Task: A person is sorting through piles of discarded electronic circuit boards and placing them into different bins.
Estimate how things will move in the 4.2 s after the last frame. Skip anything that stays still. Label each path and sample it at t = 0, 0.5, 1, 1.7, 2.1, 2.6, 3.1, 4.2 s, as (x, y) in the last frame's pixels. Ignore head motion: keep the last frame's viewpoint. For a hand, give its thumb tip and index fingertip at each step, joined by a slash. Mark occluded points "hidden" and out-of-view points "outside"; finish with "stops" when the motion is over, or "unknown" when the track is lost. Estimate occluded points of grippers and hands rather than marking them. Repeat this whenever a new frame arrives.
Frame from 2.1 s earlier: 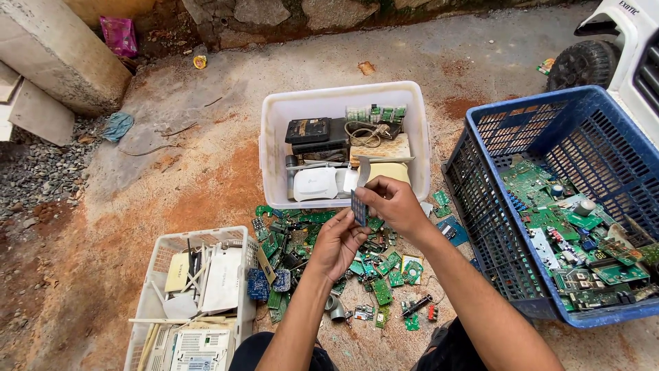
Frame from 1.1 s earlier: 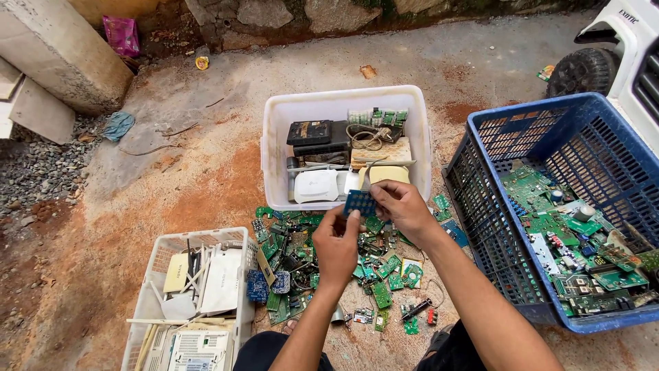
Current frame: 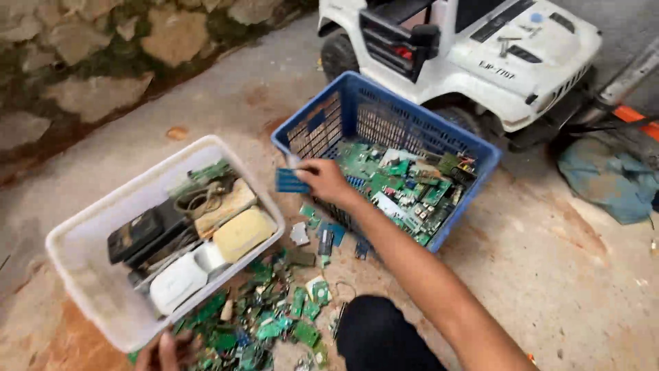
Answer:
blue keypad board with ribbon cable: (291, 180) (404, 239) hidden hidden hidden hidden hidden hidden
small blue circuit board with metal connector: hidden hidden hidden hidden (236, 345) (239, 348) (252, 316) (163, 296)
right hand: (296, 174)/(294, 171) (401, 229)/(401, 229) (406, 229)/(409, 234) (284, 301)/(296, 294) (251, 343)/(248, 335) (241, 354)/(244, 348) (251, 329)/(249, 317) (190, 287)/(190, 281)

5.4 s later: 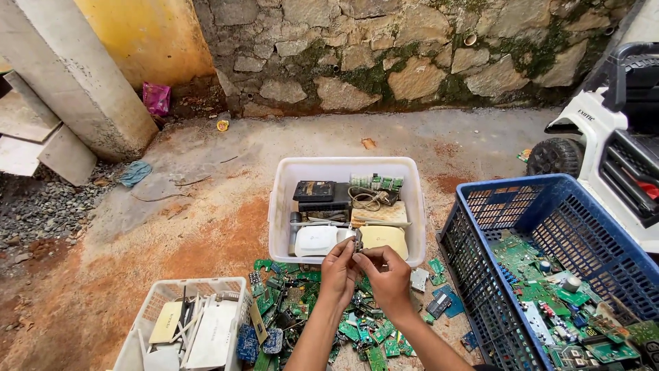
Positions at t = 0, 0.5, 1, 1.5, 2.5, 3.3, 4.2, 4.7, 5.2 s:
small blue circuit board with metal connector: (357, 240) (360, 238) (365, 239) (364, 243) (368, 252) (367, 254) (434, 232) (577, 353) hidden
left hand: (352, 244)/(352, 239) (351, 245)/(349, 237) (352, 245)/(351, 236) (351, 249)/(351, 232) (372, 263)/(357, 237) (371, 262)/(365, 269) (350, 264)/(343, 251) unknown
right hand: (357, 257)/(362, 254) (372, 249)/(373, 236) (382, 246)/(379, 233) (379, 249)/(379, 234) (367, 266)/(360, 263) (380, 244)/(375, 247) (443, 235)/(445, 231) (565, 354)/(570, 353) (563, 370)/outside

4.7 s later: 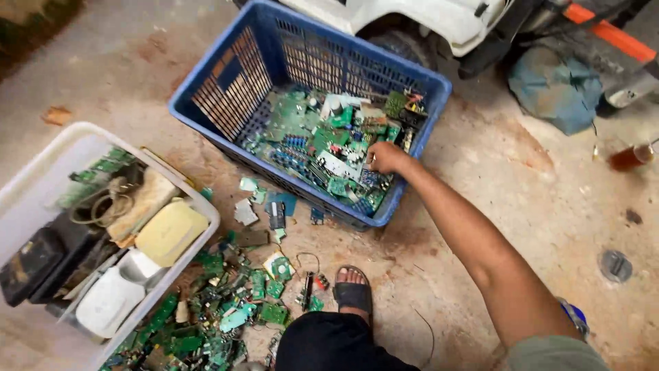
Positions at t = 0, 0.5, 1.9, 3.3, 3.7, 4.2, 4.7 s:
long narrow green circuit board: hidden hidden hidden outside (54, 370) (56, 357) (55, 354)
right hand: (366, 168)/(367, 163) (374, 173)/(377, 176) (256, 358)/(257, 350) outside/(80, 353) (85, 343)/(77, 309) (96, 320)/(85, 292) (91, 313)/(86, 289)

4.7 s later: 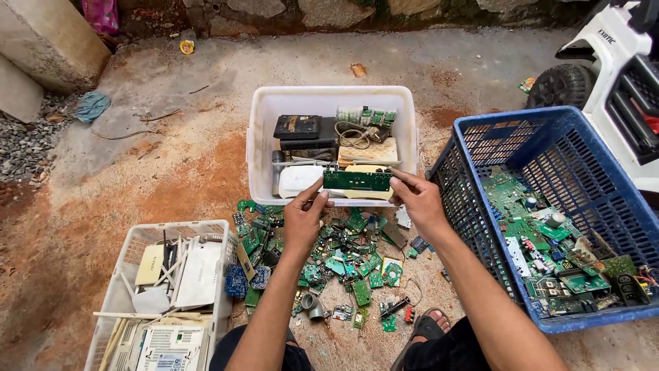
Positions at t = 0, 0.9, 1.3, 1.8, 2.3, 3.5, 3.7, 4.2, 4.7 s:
left hand: (324, 195)/(321, 180) (336, 200)/(324, 182) (334, 198)/(323, 178) (333, 198)/(321, 178) (333, 197)/(320, 178) (343, 199)/(342, 199) (343, 199)/(342, 199) (340, 202)/(340, 200) (331, 196)/(331, 192)
right hand: (393, 180)/(393, 168) (391, 182)/(399, 166) (392, 188)/(397, 169) (394, 189)/(396, 173) (392, 189)/(395, 173) (378, 196)/(376, 186) (379, 195)/(375, 186) (382, 196)/(378, 188) (391, 188)/(392, 176)

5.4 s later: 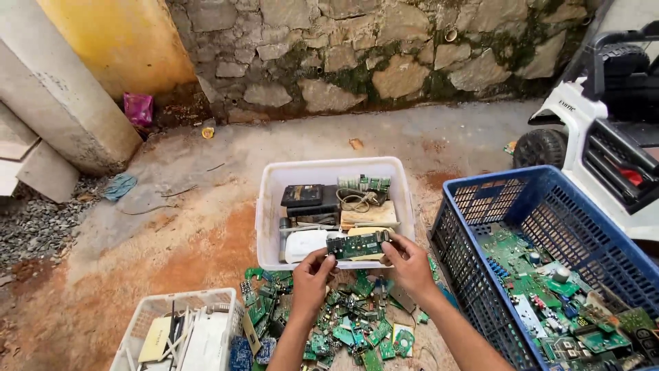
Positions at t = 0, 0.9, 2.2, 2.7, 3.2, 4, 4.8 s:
long narrow green circuit board: (357, 245) (338, 265) hidden hidden hidden hidden hidden
left hand: (332, 258)/(329, 248) (306, 251)/(317, 240) unknown
right hand: (384, 246)/(390, 232) (353, 290)/(352, 273) (582, 292)/(581, 281) (513, 340)/(507, 336) (509, 315)/(499, 308) (400, 312)/(394, 304) (281, 362)/(271, 339)

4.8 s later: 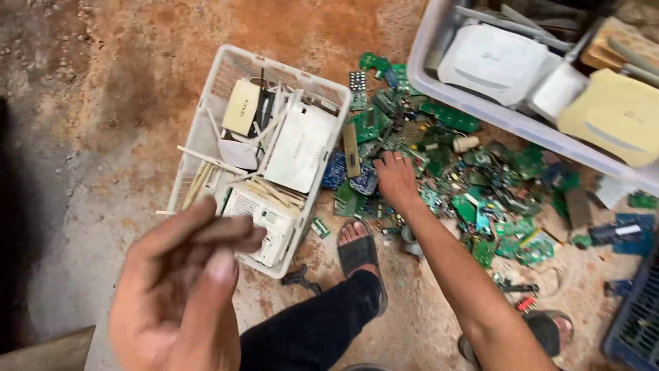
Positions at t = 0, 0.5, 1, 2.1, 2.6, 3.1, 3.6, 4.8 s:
square green circuit board with display: (369, 124) (369, 124) (368, 123) outside outside outside outside outside
right hand: (378, 190)/(377, 163) (363, 130)/(375, 119) (363, 141)/(373, 133) outside outside outside outside outside

